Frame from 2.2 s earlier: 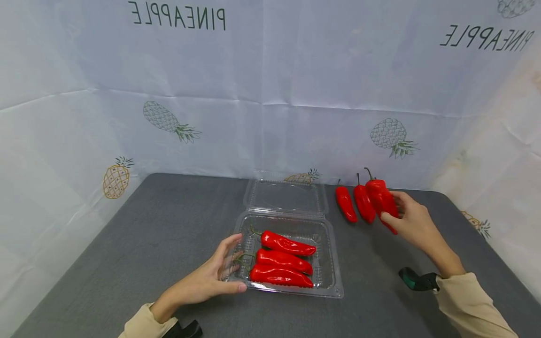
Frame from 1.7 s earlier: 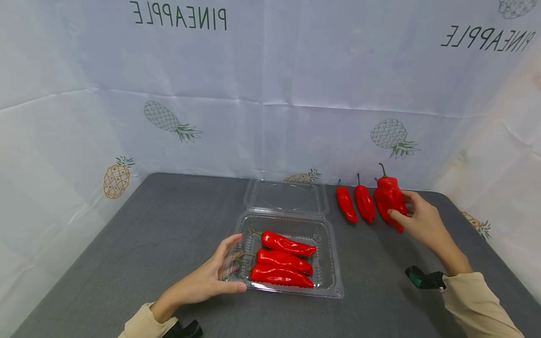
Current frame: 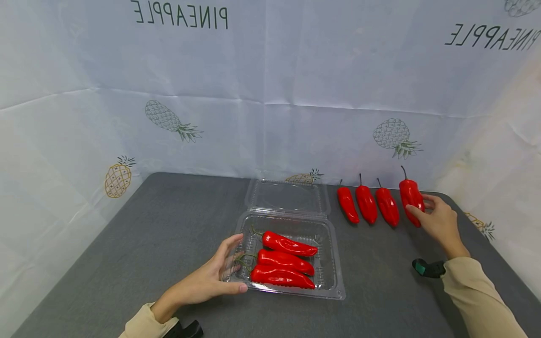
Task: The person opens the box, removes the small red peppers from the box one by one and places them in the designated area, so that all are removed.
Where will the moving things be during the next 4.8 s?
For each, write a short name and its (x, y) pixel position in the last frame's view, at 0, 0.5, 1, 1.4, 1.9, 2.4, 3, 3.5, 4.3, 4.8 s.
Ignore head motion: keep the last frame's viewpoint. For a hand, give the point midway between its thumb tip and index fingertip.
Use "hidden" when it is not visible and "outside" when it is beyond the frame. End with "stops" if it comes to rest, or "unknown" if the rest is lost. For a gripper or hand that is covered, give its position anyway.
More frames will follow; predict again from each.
right hand: (420, 202) (421, 206) (423, 210) (421, 212) (422, 212) (421, 210) (419, 207) (412, 205) (388, 206) (373, 209)

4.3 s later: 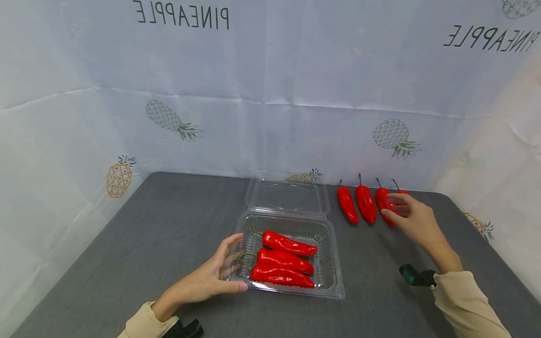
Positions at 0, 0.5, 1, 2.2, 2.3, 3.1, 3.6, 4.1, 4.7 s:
right hand: (388, 205) (373, 208) (358, 216) (320, 227) (316, 229) (293, 242) (288, 244) (287, 247) (288, 249)

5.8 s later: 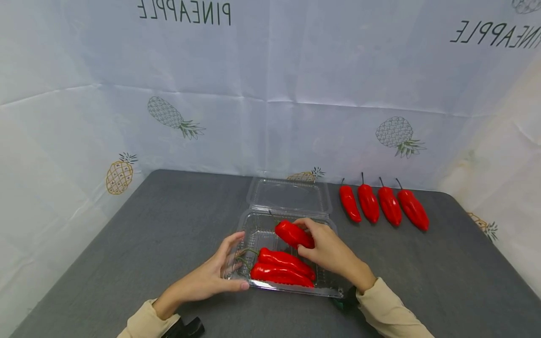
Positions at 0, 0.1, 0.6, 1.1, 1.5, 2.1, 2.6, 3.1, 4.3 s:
red pepper: (297, 238) (298, 235) (303, 230) (310, 228) (322, 226) (339, 225) (349, 228) (352, 234) (358, 246)
right hand: (297, 239) (297, 235) (303, 228) (312, 224) (324, 222) (341, 217) (352, 220) (355, 225) (362, 238)

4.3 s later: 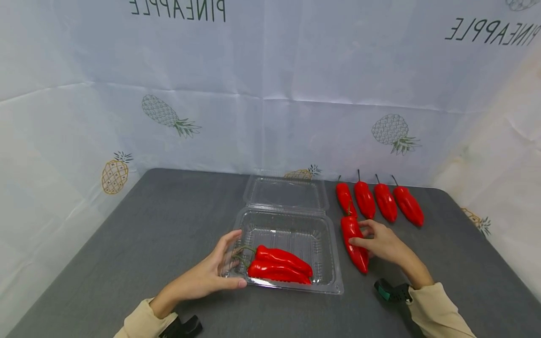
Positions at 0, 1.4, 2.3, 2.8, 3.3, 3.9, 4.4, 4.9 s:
right hand: (358, 235) (358, 235) (357, 229) (348, 229) (338, 231) (323, 238) (309, 248) (296, 257)

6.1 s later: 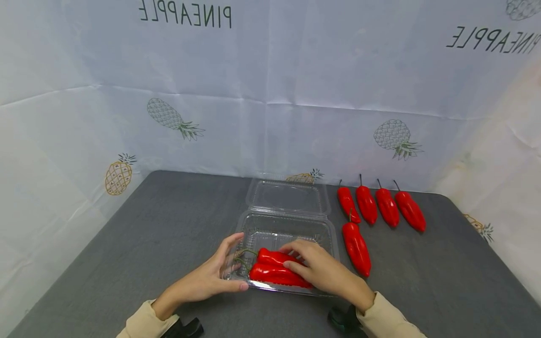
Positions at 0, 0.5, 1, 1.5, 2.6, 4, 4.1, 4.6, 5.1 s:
red pepper: (283, 258) (284, 258) (284, 258) (285, 259) (288, 255) (300, 243) (302, 241) (318, 237) (335, 235)
right hand: (281, 263) (280, 262) (279, 263) (282, 264) (282, 260) (299, 244) (300, 243) (317, 236) (336, 232)

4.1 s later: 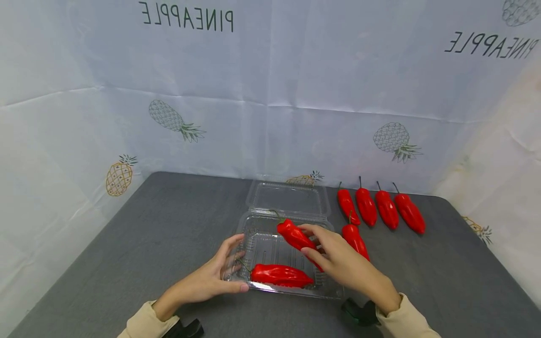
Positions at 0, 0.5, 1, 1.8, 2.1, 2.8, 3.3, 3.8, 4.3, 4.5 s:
red pepper: (303, 242) (318, 238) (335, 236) (364, 228) (373, 227) (384, 232) (385, 241) (384, 247) stops
right hand: (301, 244) (317, 238) (336, 233) (366, 226) (375, 224) (389, 228) (390, 238) (388, 241) stops

